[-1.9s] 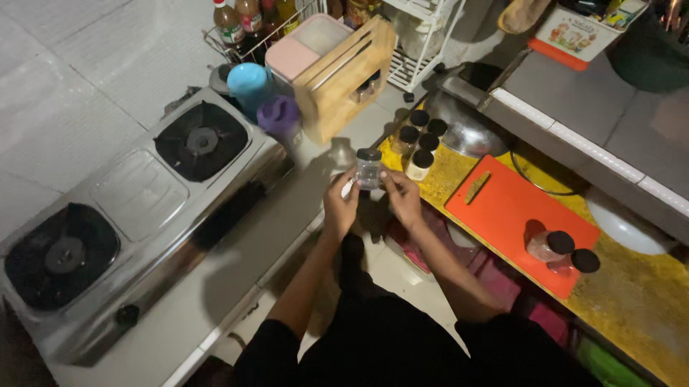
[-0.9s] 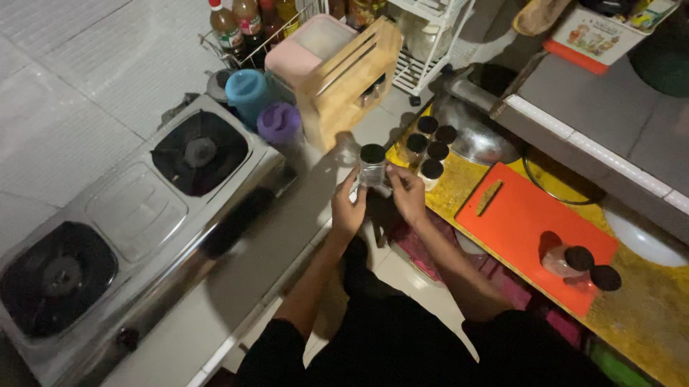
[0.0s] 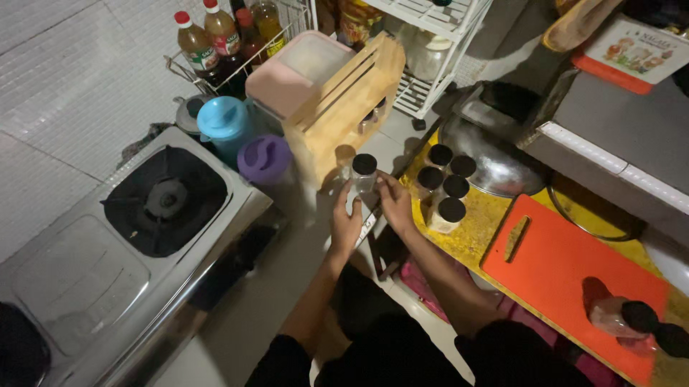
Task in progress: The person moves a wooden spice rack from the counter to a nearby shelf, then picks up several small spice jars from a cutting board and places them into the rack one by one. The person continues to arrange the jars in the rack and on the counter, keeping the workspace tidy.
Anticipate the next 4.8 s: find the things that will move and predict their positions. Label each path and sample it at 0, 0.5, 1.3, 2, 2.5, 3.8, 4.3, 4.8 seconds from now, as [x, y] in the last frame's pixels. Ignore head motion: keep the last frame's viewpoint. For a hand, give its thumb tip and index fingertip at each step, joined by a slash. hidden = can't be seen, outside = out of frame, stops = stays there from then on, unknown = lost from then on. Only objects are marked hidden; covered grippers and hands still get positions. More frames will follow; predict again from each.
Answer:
small clear spice jar with black lid: [363, 174] [355, 162] [346, 154] [348, 148] [348, 146] [357, 139] stops
left hand: [357, 198]/[350, 180] [352, 188]/[344, 171] [351, 181]/[338, 161] [349, 172]/[338, 153] [348, 164]/[340, 146] [360, 210]/[350, 190] [359, 252]/[349, 230] [377, 310]/[364, 278]
right hand: [380, 181]/[376, 173] [371, 168]/[367, 163] [363, 157]/[360, 152] [364, 157]/[364, 145] [360, 152]/[359, 140] [377, 188]/[373, 175] [385, 230]/[385, 214] [401, 284]/[402, 260]

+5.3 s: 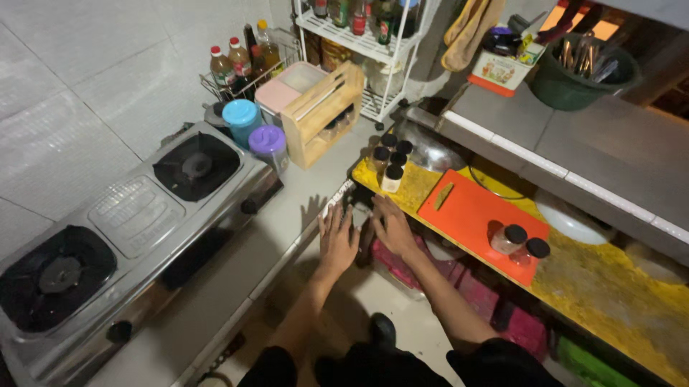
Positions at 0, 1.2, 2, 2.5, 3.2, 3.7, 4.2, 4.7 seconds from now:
left hand: [358, 229]/[349, 205] [425, 243]/[413, 218] [455, 240]/[448, 215] [465, 242]/[465, 216] [469, 263]/[475, 240] [497, 277]/[506, 252] [526, 283]/[534, 257] [543, 275]/[550, 248]
right hand: [376, 220]/[376, 198] [441, 228]/[441, 208] [467, 235]/[473, 214] [482, 240]/[492, 223] [484, 265]/[498, 250] [506, 282]/[522, 267] [540, 285]/[556, 269] [559, 278]/[572, 260]

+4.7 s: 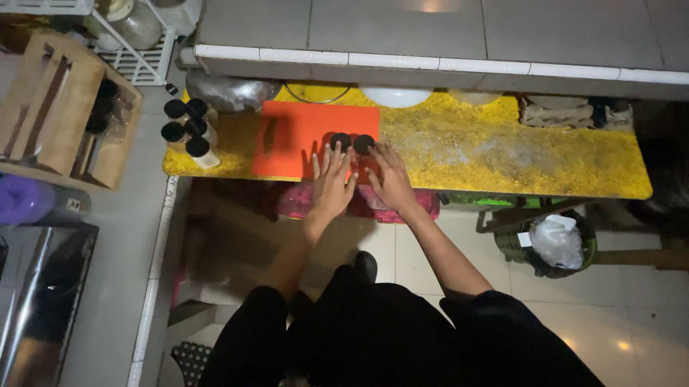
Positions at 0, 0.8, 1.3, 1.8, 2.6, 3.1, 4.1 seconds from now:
small clear spice jar with black lid: [363, 149] [370, 150] [372, 150] [390, 124] [412, 114] [404, 128] [360, 147]
left hand: [356, 175]/[349, 147] [369, 164]/[359, 140] [370, 163]/[361, 138] [395, 146]/[375, 111] [411, 125]/[402, 95] [389, 133]/[394, 105] [343, 142]/[351, 117]
right hand: [369, 171]/[371, 147] [374, 162]/[377, 131] [377, 160]/[378, 129] [398, 127]/[399, 101] [425, 118]/[436, 85] [416, 129]/[429, 97] [357, 159]/[382, 124]

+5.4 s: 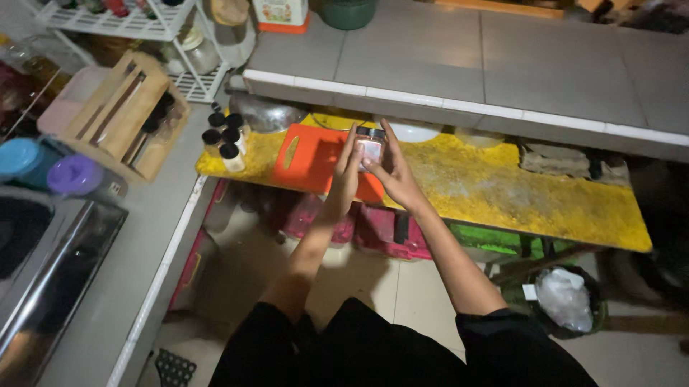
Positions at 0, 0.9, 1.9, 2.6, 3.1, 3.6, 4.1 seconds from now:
small clear spice jar with black lid: [369, 148] [270, 192] [166, 181] [123, 183] [99, 171] [100, 167] [125, 160]
left hand: [356, 148]/[357, 128] [253, 191]/[241, 175] [152, 194]/[143, 179] [117, 198]/[94, 183] [88, 188]/[73, 173] [91, 185]/[75, 169] [122, 179]/[113, 166]
right hand: [366, 164]/[384, 120] [284, 199]/[277, 169] [186, 181]/[181, 157] [142, 181]/[137, 164] [125, 185]/[116, 149] [126, 182]/[109, 145] [146, 172]/[136, 138]

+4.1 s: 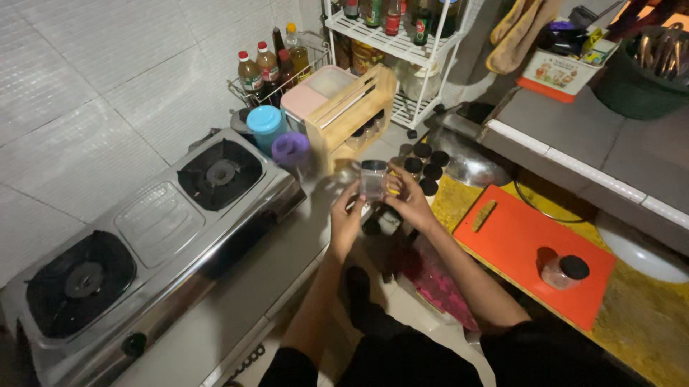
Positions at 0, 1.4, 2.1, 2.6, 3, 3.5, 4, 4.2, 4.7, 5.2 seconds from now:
small clear spice jar with black lid: [372, 181] [363, 170] [350, 159] [347, 158] [346, 159] [345, 157] [346, 155] stops
left hand: [362, 197]/[359, 182] [354, 178]/[353, 168] [351, 171]/[345, 158] [348, 167]/[342, 157] [347, 167]/[340, 158] [346, 168]/[340, 156] [347, 164]/[340, 150] [347, 165]/[340, 149] [354, 183]/[345, 173] [360, 218]/[352, 202]
right hand: [385, 199]/[390, 165] [370, 177]/[372, 162] [359, 163]/[358, 153] [353, 160]/[354, 150] [354, 159]/[355, 150] [353, 159]/[353, 150] [351, 157]/[352, 148] [351, 157]/[353, 148] [360, 173]/[357, 162] [379, 204]/[380, 190]

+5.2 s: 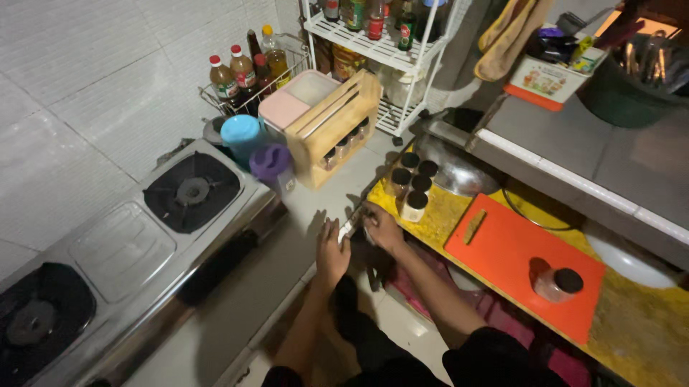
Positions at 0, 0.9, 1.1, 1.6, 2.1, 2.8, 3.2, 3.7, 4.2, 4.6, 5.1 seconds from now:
left hand: [346, 236]/[336, 218] [368, 283]/[357, 260] [382, 288]/[371, 261] [431, 318]/[421, 286] [476, 377]/[458, 338] outside/[555, 362] [568, 386]/[571, 345] outside/[581, 350] [571, 368]/[578, 335] [582, 352]/[590, 315] [596, 341]/[608, 306]
right hand: [366, 220]/[366, 204] [394, 268]/[395, 244] [407, 275]/[407, 248] [457, 308]/[460, 279] [507, 363]/[513, 326] outside/[599, 359] outside/[629, 364] outside outside/[648, 375] [639, 371]/[662, 342] [622, 345]/[647, 318]

